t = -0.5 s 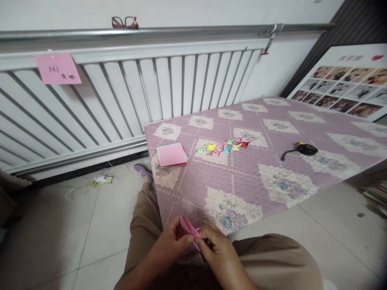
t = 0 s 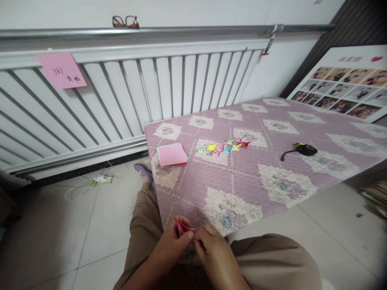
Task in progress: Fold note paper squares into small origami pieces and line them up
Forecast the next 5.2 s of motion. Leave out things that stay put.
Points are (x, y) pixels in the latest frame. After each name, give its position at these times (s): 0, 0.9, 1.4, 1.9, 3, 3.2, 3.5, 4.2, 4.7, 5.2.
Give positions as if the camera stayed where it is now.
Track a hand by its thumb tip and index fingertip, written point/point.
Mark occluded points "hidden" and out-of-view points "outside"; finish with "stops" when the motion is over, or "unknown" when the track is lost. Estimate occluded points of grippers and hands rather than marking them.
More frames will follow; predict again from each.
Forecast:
folded pink note paper: (185, 228) (192, 241) (191, 244) (188, 242) (190, 239) (191, 236) (194, 235) (198, 223) (203, 221) (204, 224)
left hand: (191, 233)/(189, 226) (194, 245)/(196, 219) (184, 232)/(193, 219) unknown
right hand: (196, 237)/(194, 244) (199, 235)/(193, 238) (201, 236)/(196, 239) (203, 245)/(190, 237) (196, 243)/(192, 247) (197, 246)/(195, 249) (200, 251)/(195, 254) (198, 232)/(197, 237) (199, 232)/(198, 231) (199, 235)/(193, 230)

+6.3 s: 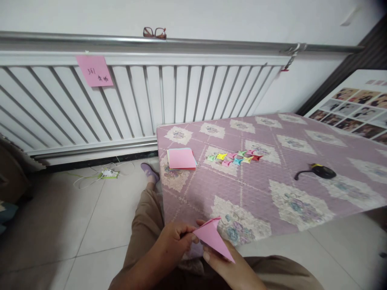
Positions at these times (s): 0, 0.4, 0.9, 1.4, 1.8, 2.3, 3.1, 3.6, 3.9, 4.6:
folded pink note paper: (212, 238) (209, 229) (207, 231) (208, 234) (207, 239) (204, 239) (205, 242) (207, 239) (207, 236) (204, 229)
left hand: (197, 236)/(201, 241) (196, 238)/(197, 245) (203, 243)/(198, 249) (205, 245)/(202, 250) (202, 230)/(199, 235) (198, 230)/(191, 238) (199, 233)/(191, 241) (208, 245)/(205, 247) (204, 249)/(202, 256) (202, 242)/(200, 249)
right hand: (201, 251)/(198, 223) (205, 232)/(199, 240) (208, 231)/(201, 231) (212, 231)/(208, 236) (207, 232)/(202, 233) (208, 230)/(206, 241) (210, 229)/(207, 236) (212, 225)/(210, 234) (213, 222)/(212, 232) (214, 214)/(209, 218)

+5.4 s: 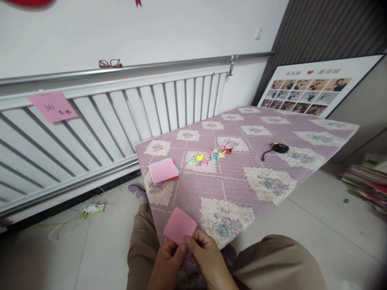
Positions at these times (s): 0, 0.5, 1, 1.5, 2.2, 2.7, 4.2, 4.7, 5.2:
folded pink note paper: (180, 227) (181, 228) (182, 239) (181, 239) (182, 242) (185, 245) (186, 244) (186, 229) (182, 226)
left hand: (187, 242)/(186, 250) (188, 243)/(186, 253) (180, 239)/(181, 231) (180, 231)/(181, 232) (180, 233)/(185, 235) (184, 237)/(188, 234) (177, 227)/(184, 234) (197, 241)/(197, 246) (190, 236)/(190, 245)
right hand: (185, 235)/(188, 245) (187, 234)/(190, 246) (189, 238)/(196, 249) (191, 237)/(194, 243) (190, 241)/(189, 240) (193, 231)/(195, 241) (195, 226)/(197, 239) (197, 223)/(200, 235) (186, 235)/(191, 246)

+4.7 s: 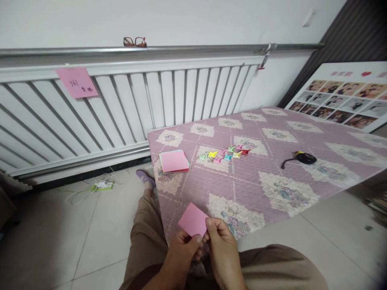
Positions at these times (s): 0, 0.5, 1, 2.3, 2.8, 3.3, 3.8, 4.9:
folded pink note paper: (194, 221) (191, 217) (194, 219) (199, 253) (199, 244) (203, 218) (199, 218) (199, 215)
left hand: (205, 234)/(202, 239) (198, 229)/(195, 236) (200, 233)/(198, 238) (189, 241)/(190, 249) (186, 236)/(184, 241) (192, 218)/(188, 225) (191, 229)/(195, 228) (188, 244)/(200, 226)
right hand: (207, 218)/(208, 229) (195, 227)/(198, 238) (204, 223)/(208, 237) (194, 240)/(193, 242) (205, 223)/(210, 233) (205, 211)/(206, 213) (200, 210)/(196, 207) (206, 241)/(201, 221)

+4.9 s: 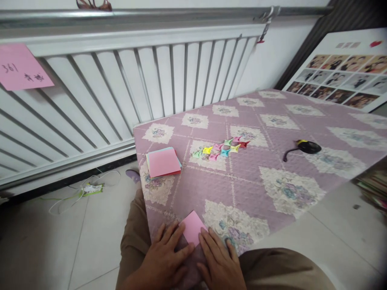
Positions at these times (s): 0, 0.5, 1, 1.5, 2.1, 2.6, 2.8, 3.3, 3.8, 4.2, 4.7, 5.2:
left hand: (181, 266)/(194, 245) (186, 266)/(193, 243) (182, 266)/(194, 244) (177, 243)/(184, 228) (186, 222)/(191, 216) (184, 222)/(187, 221) (183, 222)/(186, 221) (186, 225)/(187, 225) (182, 225)/(184, 227) (180, 229)/(182, 230) stops
right hand: (203, 259)/(196, 236) (182, 267)/(180, 228) (201, 231)/(203, 211) (197, 234)/(192, 234) (199, 235)/(200, 216) (197, 234)/(198, 216) (198, 235)/(199, 226) (201, 230)/(199, 226) (200, 228)/(201, 232) (201, 230)/(201, 236) stops

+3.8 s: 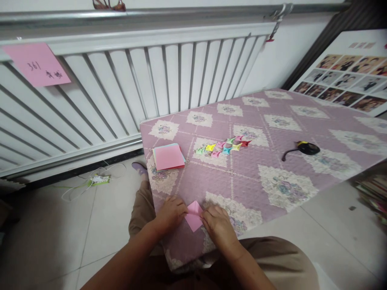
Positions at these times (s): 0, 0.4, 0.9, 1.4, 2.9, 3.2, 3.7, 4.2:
left hand: (185, 212)/(187, 214) (184, 215)/(185, 216) (183, 214)/(186, 216) (183, 215)/(186, 216) (183, 215)/(184, 216) (185, 216)/(184, 216) (186, 221)/(191, 214) (189, 224)/(196, 215)
right hand: (201, 215)/(202, 218) (202, 217)/(202, 222) (204, 217)/(201, 219) (204, 216)/(202, 221) (203, 220)/(200, 218) (203, 221)/(200, 218) (203, 220)/(200, 219) (213, 221)/(207, 220)

